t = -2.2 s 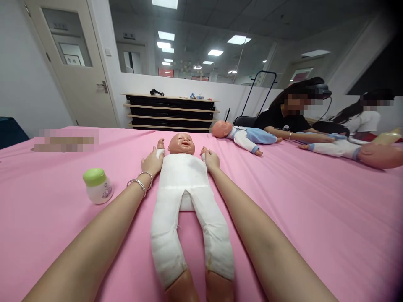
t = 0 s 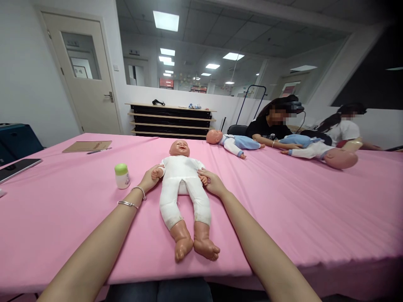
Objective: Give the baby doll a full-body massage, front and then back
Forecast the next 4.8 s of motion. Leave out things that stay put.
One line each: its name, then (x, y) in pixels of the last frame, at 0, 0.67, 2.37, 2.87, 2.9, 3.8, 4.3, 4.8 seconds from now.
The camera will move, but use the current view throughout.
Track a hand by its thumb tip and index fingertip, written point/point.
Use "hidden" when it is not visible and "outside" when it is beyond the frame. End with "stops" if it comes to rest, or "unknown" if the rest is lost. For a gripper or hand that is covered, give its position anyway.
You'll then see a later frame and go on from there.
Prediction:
left hand: (159, 177)/(165, 168) (158, 178)/(165, 167) (168, 153)/(165, 159) unknown
right hand: (203, 180)/(196, 172) (202, 180)/(196, 172) (201, 150)/(200, 155) unknown

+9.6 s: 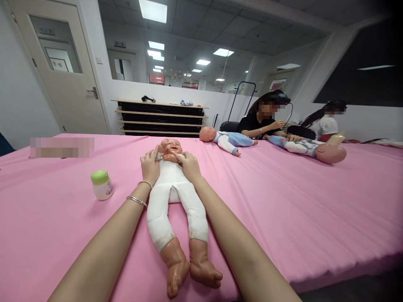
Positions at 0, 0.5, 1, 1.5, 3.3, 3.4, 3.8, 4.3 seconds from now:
left hand: (155, 160)/(156, 146) (157, 163)/(164, 153) (139, 161)/(121, 158) (157, 162)/(165, 153) (129, 164)/(109, 166) (131, 162)/(111, 163) (168, 159)/(173, 151) (138, 163)/(121, 161)
right hand: (179, 159)/(174, 153) (181, 160)/(174, 155) (208, 159)/(215, 156) (180, 161)/(173, 155) (210, 272)/(207, 254) (216, 261)/(212, 244) (192, 165)/(188, 157) (219, 268)/(221, 259)

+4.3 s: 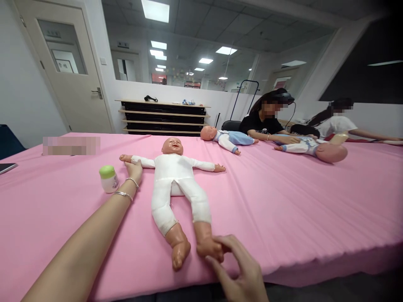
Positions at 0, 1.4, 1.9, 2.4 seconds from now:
right hand: (212, 248)/(214, 239) (215, 257)/(212, 244) (219, 192)/(215, 190) (216, 162)/(211, 161)

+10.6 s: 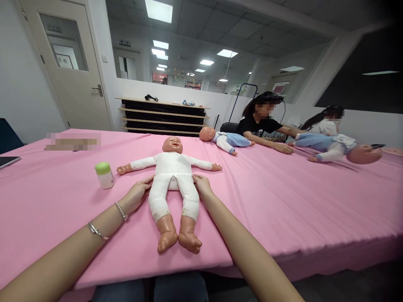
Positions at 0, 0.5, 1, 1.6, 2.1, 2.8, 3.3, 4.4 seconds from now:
left hand: (157, 185)/(164, 173) (158, 185)/(164, 173) (159, 186)/(165, 173) (157, 187)/(164, 174) (158, 186)/(164, 174) (157, 187)/(164, 174) (157, 186)/(164, 174) (153, 182)/(156, 175)

